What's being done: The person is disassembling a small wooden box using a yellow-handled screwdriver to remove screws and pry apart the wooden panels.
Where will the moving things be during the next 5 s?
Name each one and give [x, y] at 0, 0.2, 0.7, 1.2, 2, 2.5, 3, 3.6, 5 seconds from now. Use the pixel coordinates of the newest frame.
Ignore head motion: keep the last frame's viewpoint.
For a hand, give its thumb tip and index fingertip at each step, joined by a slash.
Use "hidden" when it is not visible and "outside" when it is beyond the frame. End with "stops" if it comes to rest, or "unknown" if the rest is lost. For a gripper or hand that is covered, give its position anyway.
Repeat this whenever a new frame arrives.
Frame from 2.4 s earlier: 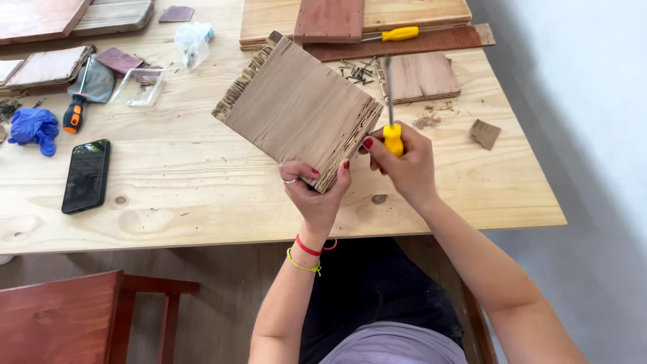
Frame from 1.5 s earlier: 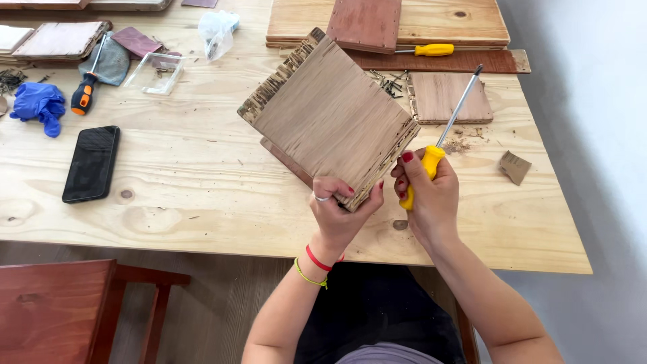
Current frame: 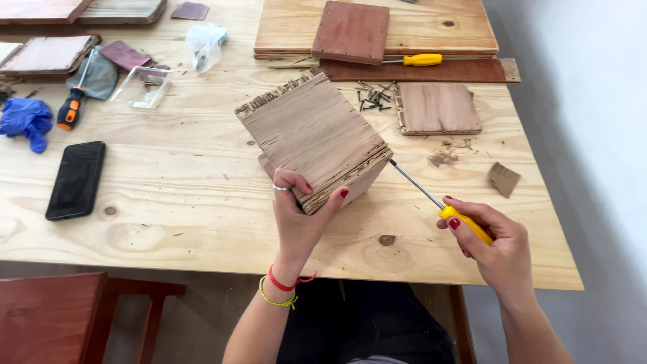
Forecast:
yellow-handled screwdriver: [447, 211] [445, 214] [447, 228] [459, 215] [448, 224] [484, 222] [468, 215] [471, 219] [475, 209]
light plywood panel with a frayed edge: [311, 135] [314, 137] [321, 142] [317, 139] [321, 136] [333, 144] [329, 138] [327, 144] [321, 141]
light plywood panel with screw holes: [359, 185] [360, 187] [366, 194] [364, 186] [362, 187] [372, 193] [370, 182] stops
reddish plywood panel: [269, 166] [270, 165] [277, 173] [274, 175] [276, 165] [278, 167] [279, 168] [280, 174] [279, 183]
left hand: [342, 191]/[304, 194] [345, 193]/[306, 195] [360, 210]/[323, 210] [354, 195]/[319, 194] [345, 193]/[309, 193] [361, 206]/[323, 205] [354, 191]/[320, 189] [360, 196]/[327, 195] [356, 192]/[324, 189]
right hand: [454, 223]/[446, 203] [454, 221]/[441, 209] [459, 234]/[441, 227] [481, 235]/[490, 206] [462, 270]/[453, 249] [538, 239]/[530, 242] [492, 260]/[499, 238] [503, 259]/[498, 264] [501, 260]/[527, 218]

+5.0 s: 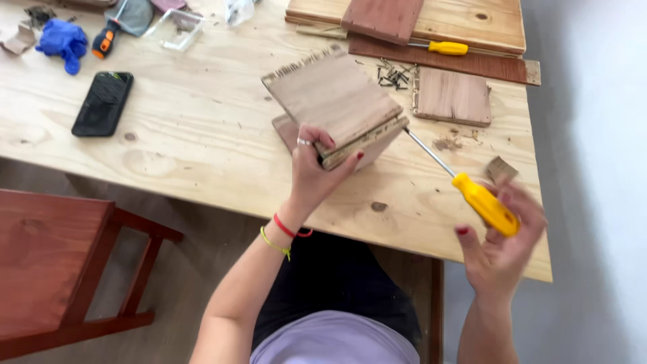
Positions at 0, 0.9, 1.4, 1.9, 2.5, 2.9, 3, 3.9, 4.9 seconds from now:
yellow-handled screwdriver: [460, 180] [473, 175] [439, 162] [432, 151] [424, 148] [412, 156] [416, 158] [422, 150] [418, 145]
light plywood panel with a frayed edge: [332, 99] [335, 100] [332, 110] [333, 103] [331, 103] [336, 100] [338, 101] [340, 103] [322, 122]
light plywood panel with screw holes: [372, 148] [372, 150] [370, 151] [367, 150] [367, 147] [364, 150] [366, 150] [367, 153] [352, 167]
left hand: [356, 153]/[327, 145] [357, 152]/[324, 143] [355, 159]/[320, 151] [359, 164]/[325, 158] [351, 151]/[317, 143] [350, 145]/[316, 137] [351, 146]/[317, 138] [351, 146]/[314, 137] [325, 172]/[288, 160]
right hand: [473, 226]/[505, 194] [489, 198]/[537, 202] [408, 146]/[415, 143] [407, 137]/[411, 138] [405, 133]/[410, 138] [409, 134]/[406, 145] [410, 136]/[406, 148] [405, 127]/[411, 135] [373, 98]/[374, 120]

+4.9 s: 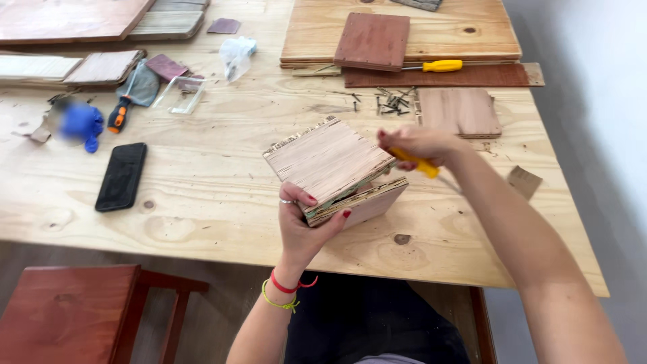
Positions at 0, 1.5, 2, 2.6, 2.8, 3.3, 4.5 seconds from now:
yellow-handled screwdriver: [429, 170] [495, 208] [439, 201] [414, 165] [426, 164] [485, 239] [454, 244]
light plywood panel with a frayed edge: [329, 164] [445, 108] stops
light plywood panel with screw holes: [366, 204] [357, 201] [349, 162] [348, 187] [351, 187] [359, 196] [363, 199]
reddish plywood panel: hidden [335, 167] [424, 157] [397, 123] [399, 129] [390, 131] [383, 136]
left hand: [339, 214]/[302, 207] [336, 196]/[324, 185] [285, 161]/[306, 148] [383, 202]/[372, 147] [384, 195]/[382, 166] [391, 189]/[393, 170] [392, 190]/[387, 183]
right hand: [375, 132]/[380, 152] [485, 144]/[475, 140] [401, 208]/[400, 148] [386, 187]/[392, 158] [395, 186]/[400, 143] [501, 255]/[516, 251] [452, 275]/[464, 257]

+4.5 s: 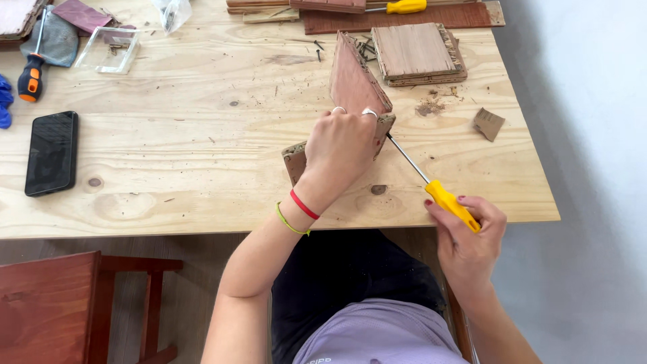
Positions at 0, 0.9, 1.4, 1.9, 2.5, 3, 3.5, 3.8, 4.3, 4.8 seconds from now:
yellow-handled screwdriver: [433, 187] [426, 197] [419, 173] [418, 162] [420, 140] [415, 127] [464, 187] [452, 198] [426, 189] [426, 196]
light plywood panel with screw holes: [339, 152] [337, 151] [337, 149] [337, 149] [348, 143] [347, 138] [365, 125] [368, 135] [371, 123] [374, 130]
reddish plywood panel: [356, 81] [353, 78] [358, 76] [364, 77] [373, 66] [356, 47] [317, 66] [308, 104] [321, 74] [331, 77]
left hand: [368, 140]/[363, 133] [367, 138]/[357, 130] [369, 138]/[359, 131] [371, 141]/[360, 132] [379, 138]/[370, 132] [372, 129]/[363, 116] [358, 135]/[303, 97] [353, 136]/[335, 117] [342, 151]/[352, 131] [342, 157]/[361, 137]
right hand: [431, 216]/[442, 198] [401, 146]/[395, 135] [388, 145]/[389, 133] [389, 139]/[392, 138] [408, 135]/[416, 133] [399, 120]/[408, 118] [482, 193]/[506, 176] [470, 221]/[488, 212] [443, 202]/[438, 188] [443, 207]/[437, 197]

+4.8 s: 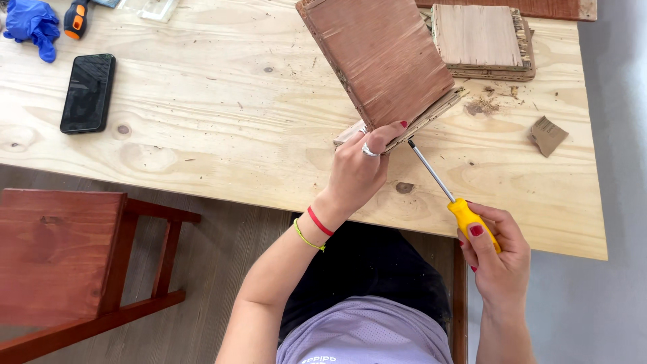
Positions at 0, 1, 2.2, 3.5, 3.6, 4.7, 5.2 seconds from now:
yellow-handled screwdriver: [457, 205] [454, 207] [448, 207] [481, 156] [463, 137] [513, 193] [450, 172]
light plywood panel with screw holes: [414, 123] [416, 128] [413, 123] [394, 129] [399, 126] [388, 171] [359, 156]
reddish plywood panel: [378, 56] [389, 63] [388, 57] [387, 47] [383, 43] [378, 108] [356, 44]
left hand: [374, 146]/[399, 129] [383, 144]/[400, 139] [384, 142]/[394, 126] [391, 136]/[404, 124] [392, 137]/[404, 121] [368, 134]/[355, 105] [378, 119]/[395, 54]
right hand: [475, 221]/[470, 208] [453, 222]/[454, 215] [445, 219]/[450, 223] [448, 150]/[455, 144] [425, 133]/[435, 127] [485, 212]/[496, 185] [438, 183]/[435, 154]

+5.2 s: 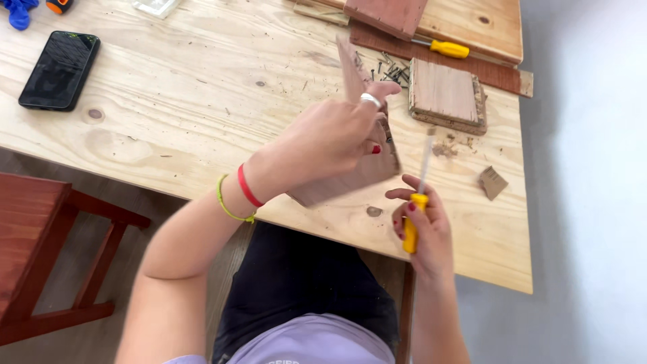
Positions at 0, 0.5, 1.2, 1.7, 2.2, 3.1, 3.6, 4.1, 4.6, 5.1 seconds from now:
yellow-handled screwdriver: [419, 200] [412, 223] [413, 219] [420, 207] [397, 212] [434, 200] [424, 237] [401, 128] [408, 164] [448, 107]
light plywood panel with screw holes: [344, 174] [337, 153] [334, 158] [318, 150] [329, 150] [336, 146] [345, 150] [347, 127] [325, 122] hidden
reddish plywood panel: [356, 76] [372, 90] [371, 117] hidden hidden [376, 100] [401, 133] [405, 133] [400, 140] [401, 132]
left hand: [366, 144]/[387, 91] [369, 143]/[380, 129] [386, 154]/[384, 133] [361, 155]/[349, 157] [379, 141]/[360, 156] [386, 134]/[370, 133] [390, 152]/[357, 132] [376, 143]/[351, 139] [370, 186]/[348, 161] unknown
right hand: [408, 208]/[407, 183] [415, 231]/[412, 216] [421, 226]/[411, 216] [424, 211]/[417, 204] [405, 215]/[398, 210] [431, 211]/[428, 200] [425, 248]/[426, 228] [392, 146]/[402, 123] [387, 158]/[396, 157] [414, 116]/[426, 113]

